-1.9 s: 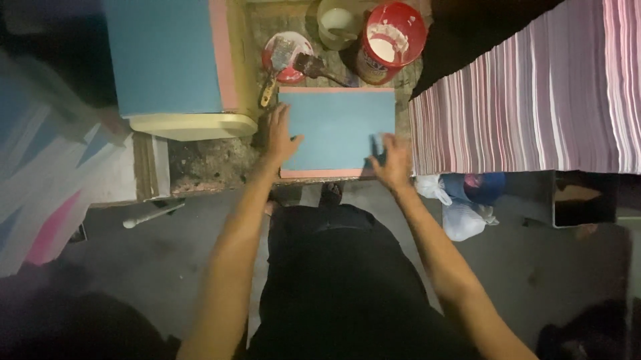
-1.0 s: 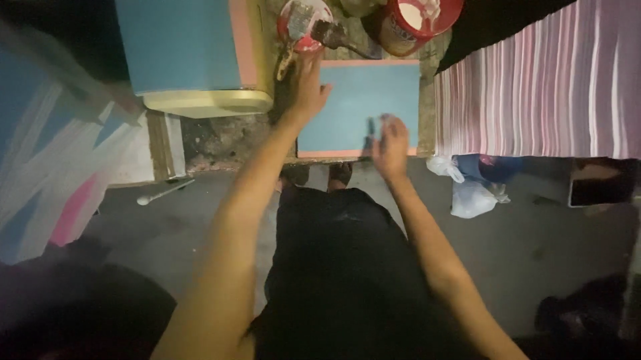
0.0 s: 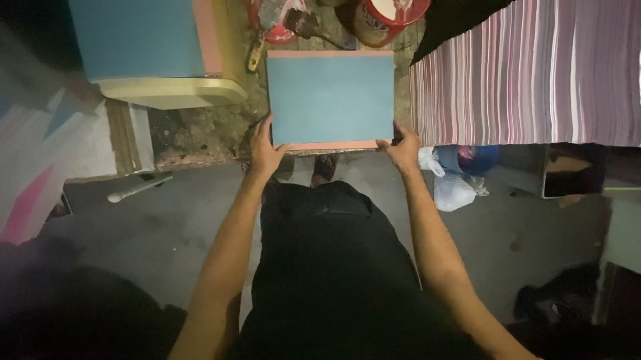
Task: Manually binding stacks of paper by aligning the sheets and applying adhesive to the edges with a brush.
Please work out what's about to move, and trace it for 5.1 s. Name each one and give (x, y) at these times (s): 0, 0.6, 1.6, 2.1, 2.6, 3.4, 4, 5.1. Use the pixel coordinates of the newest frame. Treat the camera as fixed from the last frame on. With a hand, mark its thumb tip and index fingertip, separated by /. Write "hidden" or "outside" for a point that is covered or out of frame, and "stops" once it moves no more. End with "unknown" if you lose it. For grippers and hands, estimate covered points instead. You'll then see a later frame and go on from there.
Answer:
left hand: (290, 140)/(269, 112) (287, 142)/(273, 118) (298, 142)/(272, 101) (298, 144)/(275, 96) (298, 141)/(275, 93) (287, 119)/(266, 93) (280, 131)/(266, 111) (329, 72)/(323, 46)
right hand: (376, 140)/(395, 123) (378, 140)/(394, 122) (378, 143)/(389, 126) (382, 139)/(390, 128) (379, 137)/(395, 117) (394, 117)/(402, 107) (398, 118)/(399, 108) (379, 134)/(393, 124)

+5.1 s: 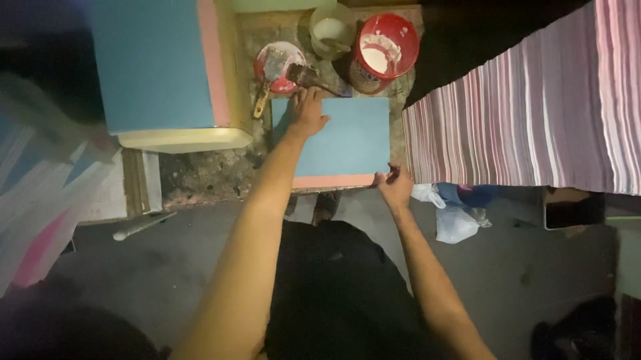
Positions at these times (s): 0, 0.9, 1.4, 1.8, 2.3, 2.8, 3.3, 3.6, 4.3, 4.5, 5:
dark glue brush with purple handle: (314, 80) (315, 72) (324, 87) (308, 81) (290, 60) (309, 68) (282, 67) (294, 68) (292, 78) (299, 80) (325, 123)
left hand: (329, 117)/(323, 95) (277, 167)/(293, 137) (281, 174)/(297, 140) (278, 173)/(293, 142) (278, 171)/(283, 152) (275, 172)/(287, 148) (277, 171)/(279, 160) (271, 170)/(285, 152) (271, 169)/(286, 153) (276, 172)/(289, 148) (282, 171)/(299, 139)
right hand: (377, 173)/(390, 164) (333, 80)/(328, 62) (335, 108)/(336, 85) (321, 88)/(319, 91) (305, 53)/(306, 60) (318, 68)/(325, 72) (297, 73)/(300, 74) (296, 67)/(309, 65) (299, 88)/(302, 88) (304, 82)/(311, 78) (336, 134)/(326, 135)

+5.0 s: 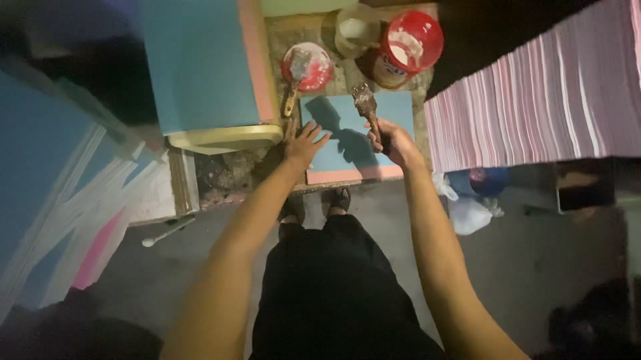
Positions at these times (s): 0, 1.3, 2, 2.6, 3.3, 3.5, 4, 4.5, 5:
dark glue brush with purple handle: (371, 115) (333, 184) (332, 184) (398, 178) (362, 182) (372, 185) (384, 182) (406, 183) (357, 187)
right hand: (376, 126)/(367, 127) (334, 189)/(339, 187) (337, 191)/(337, 187) (398, 193)/(403, 192) (363, 198)/(370, 192) (377, 198)/(377, 195) (384, 200)/(384, 196) (404, 203)/(400, 189) (346, 211)/(353, 190)

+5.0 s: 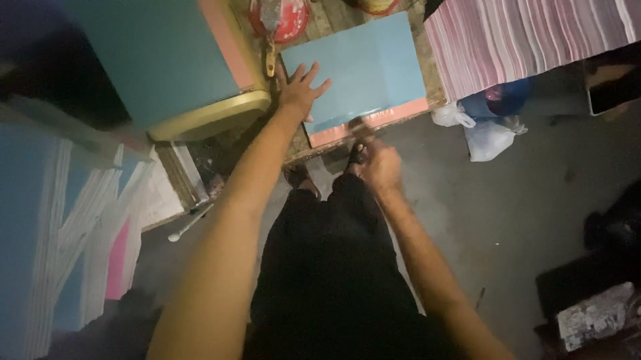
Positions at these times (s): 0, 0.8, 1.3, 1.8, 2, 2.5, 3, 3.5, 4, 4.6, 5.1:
dark glue brush with purple handle: (367, 139) (334, 145) (321, 153) (356, 139) (397, 126) (422, 116) (393, 126) (395, 122) (390, 140) (403, 159) (441, 144)
left hand: (309, 124)/(329, 81) (308, 121)/(329, 82) (310, 120)/(330, 83) (309, 124)/(329, 82) (308, 124)/(328, 82) (309, 119)/(334, 78) (302, 118)/(325, 80) (341, 124)/(332, 109) (346, 136)/(350, 125) stops
right hand: (359, 167)/(362, 143) (338, 167)/(331, 147) (330, 173)/(327, 160) (363, 153)/(360, 143) (405, 145)/(401, 140) (424, 137)/(424, 121) (405, 134)/(402, 122) (402, 111)/(400, 107) (397, 129)/(404, 127) (413, 154)/(419, 157) (455, 139)/(460, 143)

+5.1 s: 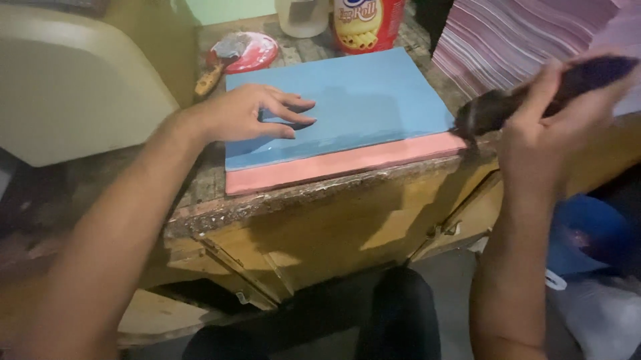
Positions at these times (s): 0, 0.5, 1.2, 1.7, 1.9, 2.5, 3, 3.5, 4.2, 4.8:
dark glue brush with purple handle: (521, 100) (456, 110) (399, 120) (439, 107) (432, 113) (432, 112) (503, 108) (528, 118) (544, 118) (535, 122)
right hand: (556, 64)/(579, 59) (476, 76)/(497, 74) (417, 95)/(436, 92) (473, 71)/(500, 66) (455, 79)/(478, 75) (459, 85)/(484, 81) (527, 95)/(567, 85) (570, 92)/(588, 108) (579, 97)/(606, 101) (569, 108)/(591, 112)

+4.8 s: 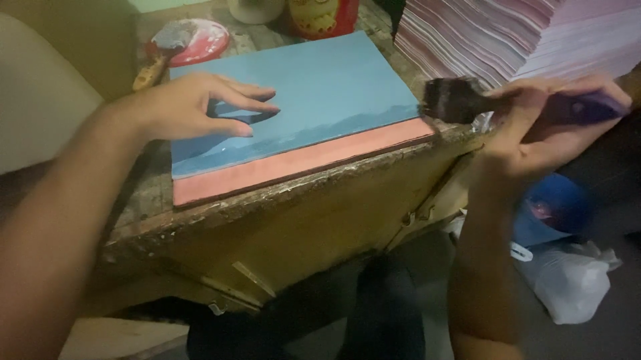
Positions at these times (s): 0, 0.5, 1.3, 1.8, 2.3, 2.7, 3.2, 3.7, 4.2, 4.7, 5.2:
dark glue brush with purple handle: (501, 103) (486, 103) (501, 95) (398, 92) (225, 127) (230, 123) (228, 122) (314, 73) (349, 95) (375, 86) (407, 111)
left hand: (250, 135)/(277, 111) (250, 135)/(276, 110) (249, 136)/(275, 106) (239, 134)/(252, 90) (213, 134)/(246, 95) (210, 146)/(240, 107) (207, 144)/(243, 104) (207, 139)/(241, 94) (242, 153)/(264, 113) (218, 156)/(253, 98) (233, 152)/(262, 88)
right hand: (534, 86)/(556, 89) (522, 76)/(540, 83) (552, 74)/(564, 79) (442, 61)/(414, 83) (226, 83)/(243, 77) (225, 78)/(243, 66) (227, 79)/(243, 71) (323, 13)/(346, 4) (358, 63)/(376, 57) (401, 58)/(419, 64) (432, 86)/(453, 94)

